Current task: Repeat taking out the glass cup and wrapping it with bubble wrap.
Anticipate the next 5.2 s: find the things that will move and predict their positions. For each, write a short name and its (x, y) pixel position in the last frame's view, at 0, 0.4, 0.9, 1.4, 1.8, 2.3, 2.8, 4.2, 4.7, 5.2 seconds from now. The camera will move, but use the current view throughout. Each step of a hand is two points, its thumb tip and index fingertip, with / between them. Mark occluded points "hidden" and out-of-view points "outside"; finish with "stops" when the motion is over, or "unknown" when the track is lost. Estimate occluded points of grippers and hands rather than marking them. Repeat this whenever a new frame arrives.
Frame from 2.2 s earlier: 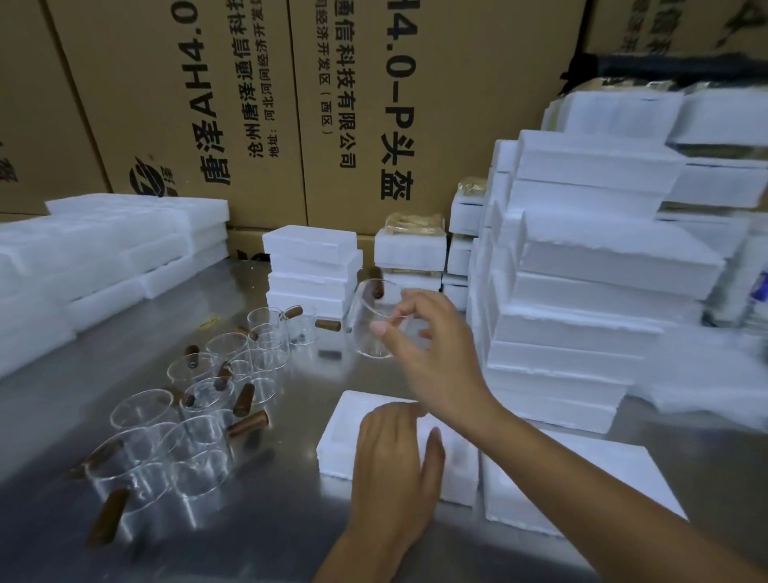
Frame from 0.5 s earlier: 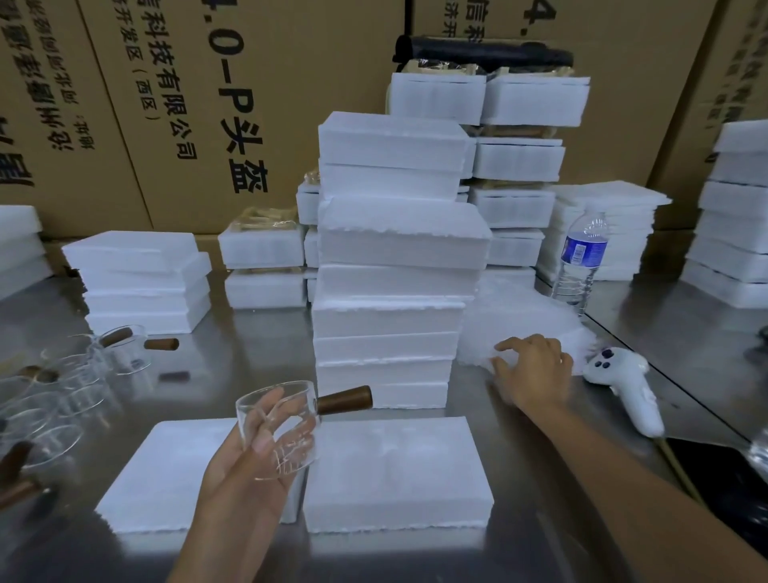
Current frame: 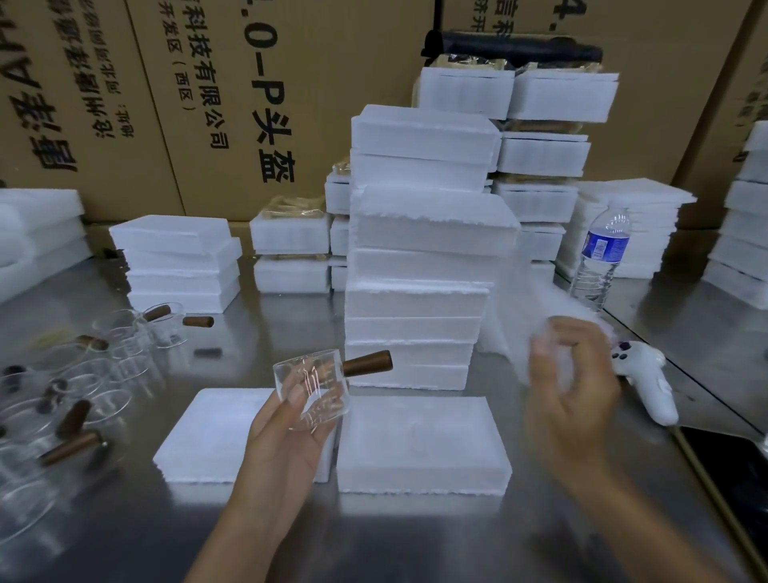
glass cup with wooden handle: (312, 389) (263, 376) (238, 364) (417, 376) (450, 346) (467, 331) (462, 337) hidden (451, 355) (416, 373)
bubble wrap sheet: (528, 313) (333, 420) (338, 438) (382, 452) (363, 434) (356, 430) (386, 428) (484, 384) (478, 404) (464, 388)
left hand: (303, 388)/(329, 366) (248, 371)/(272, 350) (212, 372)/(247, 330) (451, 397)/(421, 333) (434, 394)/(407, 360) (417, 384)/(402, 376) (394, 371)/(395, 375) (584, 432)/(574, 367) (457, 338)/(416, 312) (414, 354)/(420, 343)
right hand: (541, 333)/(535, 332) (362, 467)/(359, 473) (390, 438)/(379, 407) (452, 385)/(433, 378) (482, 365)/(471, 352) (482, 361)/(479, 355) (475, 363)/(466, 360) unknown

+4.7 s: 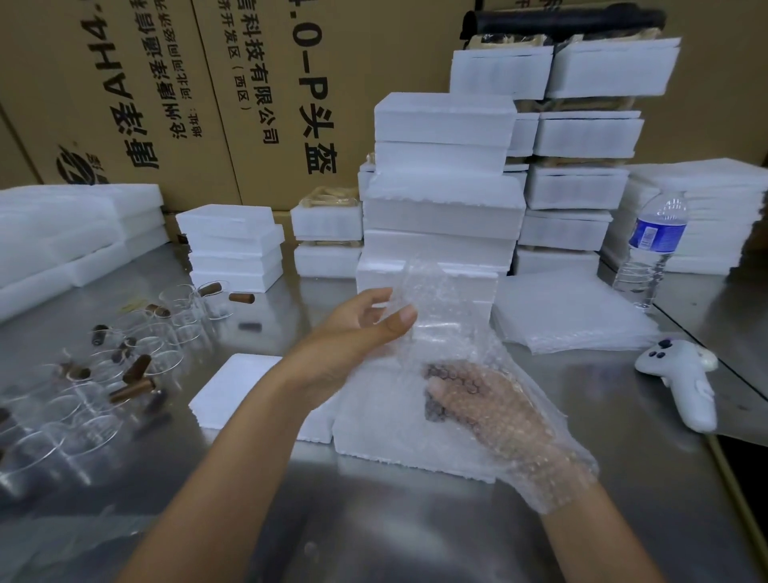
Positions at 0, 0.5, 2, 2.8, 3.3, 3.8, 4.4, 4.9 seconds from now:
glass cup with wooden handle: (434, 331) (407, 348) (373, 356) (413, 387) (407, 388) (415, 390) (400, 387) (378, 360)
bubble wrap sheet: (456, 379) (454, 367) (428, 334) (466, 360) (423, 378) (434, 376) (409, 385) (400, 363)
left hand: (428, 311)/(412, 291) (400, 328)/(413, 320) (403, 371)/(369, 318) (445, 416)/(410, 346) (438, 400)/(426, 350) (451, 425)/(427, 364) (433, 411)/(413, 367) (410, 384)/(360, 338)

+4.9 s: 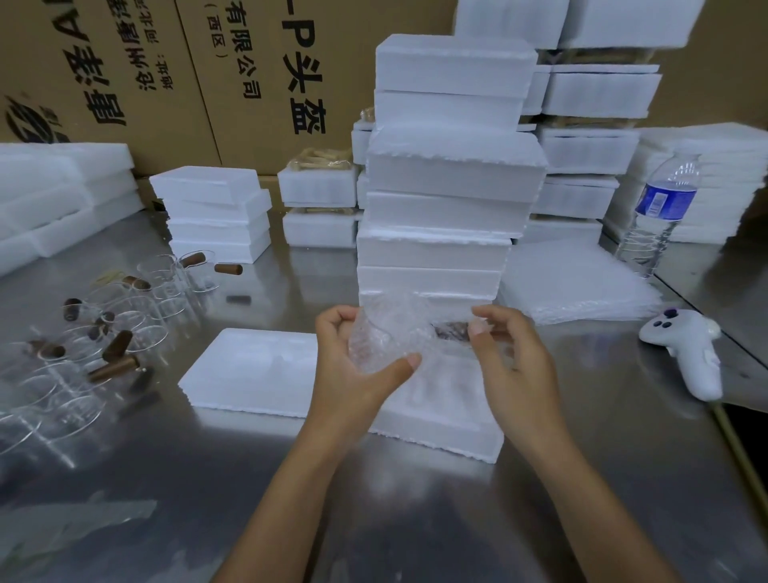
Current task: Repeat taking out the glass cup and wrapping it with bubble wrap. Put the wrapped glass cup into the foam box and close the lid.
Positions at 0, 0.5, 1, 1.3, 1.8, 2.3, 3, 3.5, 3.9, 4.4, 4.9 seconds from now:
glass cup with wooden handle: (394, 335) (390, 352) (395, 371) (404, 373) (405, 371) (405, 371) hidden hidden hidden hidden hidden
bubble wrap sheet: (410, 337) (403, 352) (407, 370) (413, 372) (415, 368) (415, 368) hidden hidden hidden hidden hidden
white foam box base: (432, 409) (432, 409) (432, 409) (432, 409) (432, 409) (432, 409) (432, 409) (432, 409) (432, 409) (432, 409) (422, 432)
white foam box lid: (262, 371) (262, 371) (262, 371) (262, 371) (249, 370) (371, 251) (432, 355) (437, 361) (438, 361) (434, 367) (435, 367)
left hand: (421, 359)/(367, 311) (405, 371)/(375, 307) (401, 383)/(391, 342) (423, 402)/(394, 324) (314, 383)/(309, 347) (233, 258)/(267, 233) (341, 335)/(352, 323) (358, 348)/(359, 320) (362, 332)/(374, 298) (365, 339)/(373, 308) (369, 341)/(361, 323)
right hand: (472, 316)/(466, 311) (445, 349)/(444, 357) (443, 361)/(449, 355) (453, 357)/(475, 333) (495, 339)/(499, 337) (541, 295)/(511, 287) (492, 329)/(483, 331) (497, 331)/(497, 344) (494, 332)/(491, 342) (488, 337)/(479, 345) (518, 348)/(478, 352)

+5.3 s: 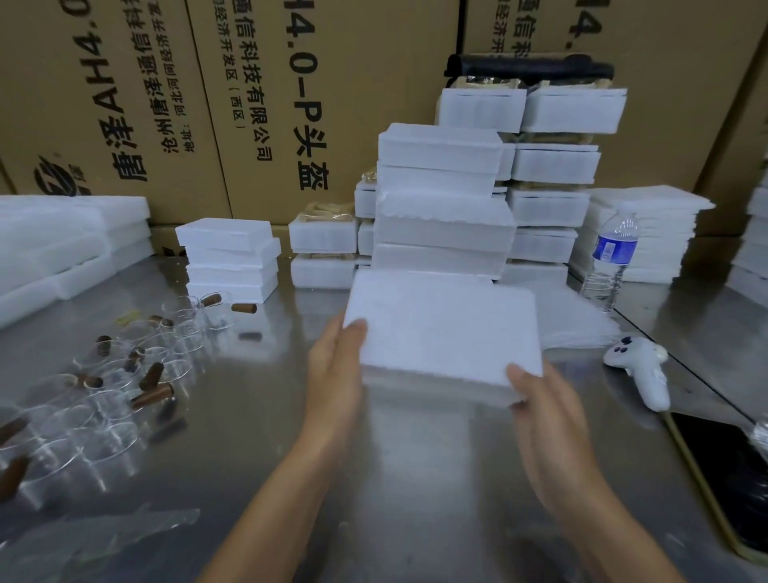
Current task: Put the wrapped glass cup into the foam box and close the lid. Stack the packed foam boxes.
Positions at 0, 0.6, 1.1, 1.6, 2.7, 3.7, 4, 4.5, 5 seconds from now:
white foam box base: (438, 375) (448, 173) (438, 191) stops
white foam box lid: (442, 329) (451, 137) (441, 158) stops
white foam box lid: (224, 233) (224, 233) (224, 233) (224, 233) (224, 233) (236, 247) (242, 254) (377, 376) (388, 402)
white foam box base: (233, 257) (233, 257) (233, 257) (233, 257) (233, 257) (250, 287) (259, 302) (377, 425) (429, 445)
left hand: (355, 317)/(376, 313) (396, 113)/(394, 131) (394, 137)/(394, 151) (354, 74)/(341, 93) unknown
right hand: (500, 371)/(490, 338) (522, 93)/(497, 123) (500, 121)/(497, 155) (526, 63)/(552, 33) unknown

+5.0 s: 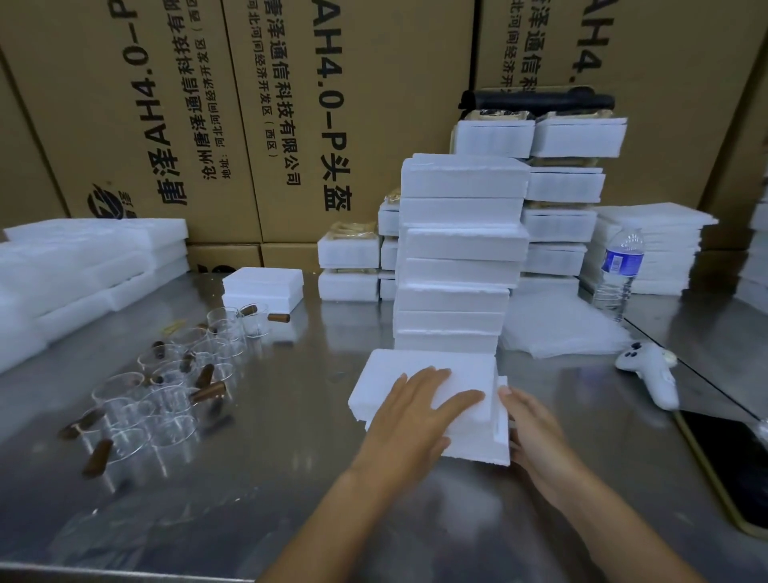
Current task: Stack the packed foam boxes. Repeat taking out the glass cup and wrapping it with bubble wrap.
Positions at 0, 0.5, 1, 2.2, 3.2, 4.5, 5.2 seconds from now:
white foam box lid: (422, 391) (422, 346) (340, 396) stops
white foam box base: (456, 435) (460, 414) (467, 407) (471, 400) (469, 406) stops
glass cup with wooden handle: (166, 416) (166, 416) (166, 416) (171, 417) (396, 355) (406, 336) (408, 342)
bubble wrap sheet: hidden hidden hidden hidden hidden (558, 319) (559, 274)
left hand: (445, 426)/(475, 377) (420, 377)/(401, 336) (324, 387)/(275, 404) (211, 389)/(225, 366) (351, 333)/(337, 320) (405, 326)/(401, 332) (396, 345)/(403, 333)
right hand: (496, 387)/(490, 387) (504, 387)/(490, 388) (501, 396)/(501, 380) (511, 394)/(525, 377) (454, 366)/(457, 355) (536, 339)/(549, 324) (607, 254)/(599, 263)

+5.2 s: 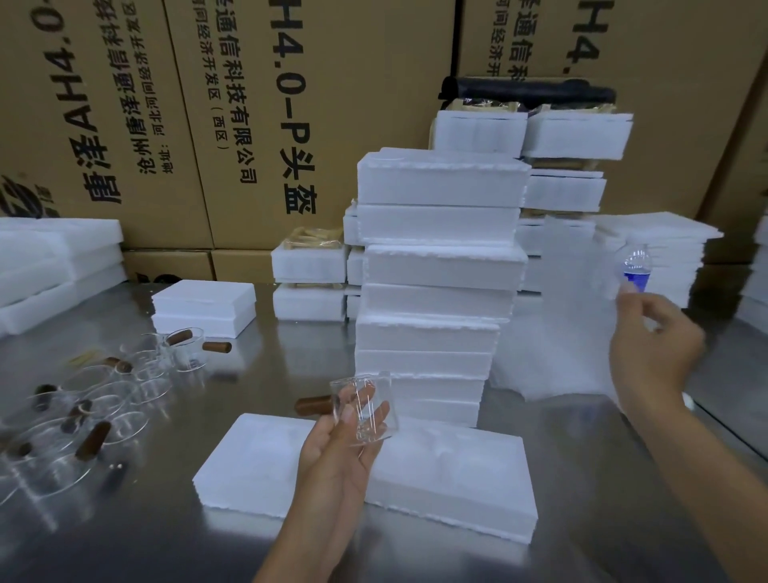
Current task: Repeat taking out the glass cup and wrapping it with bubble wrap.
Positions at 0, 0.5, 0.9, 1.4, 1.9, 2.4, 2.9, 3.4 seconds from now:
glass cup with wooden handle: (364, 408) (305, 405) (313, 424) (438, 472) (463, 466) (535, 439) (562, 434) (523, 461)
bubble wrap sheet: (564, 307) (476, 425) (401, 558) (435, 578) (435, 578) (434, 559) (433, 535) (442, 523)
left hand: (348, 410)/(362, 385) (280, 410)/(307, 381) (320, 425)/(310, 391) (470, 488)/(435, 419) (469, 547)/(490, 465) (491, 533)/(483, 482) (473, 470)/(470, 459) (409, 422)/(426, 431)
right hand: (628, 284)/(614, 293) (385, 455)/(388, 457) (364, 483)/(366, 454) (475, 491)/(483, 435) (504, 473)/(482, 525) (533, 492)/(519, 503) (566, 497)/(546, 492) (555, 518)/(528, 519)

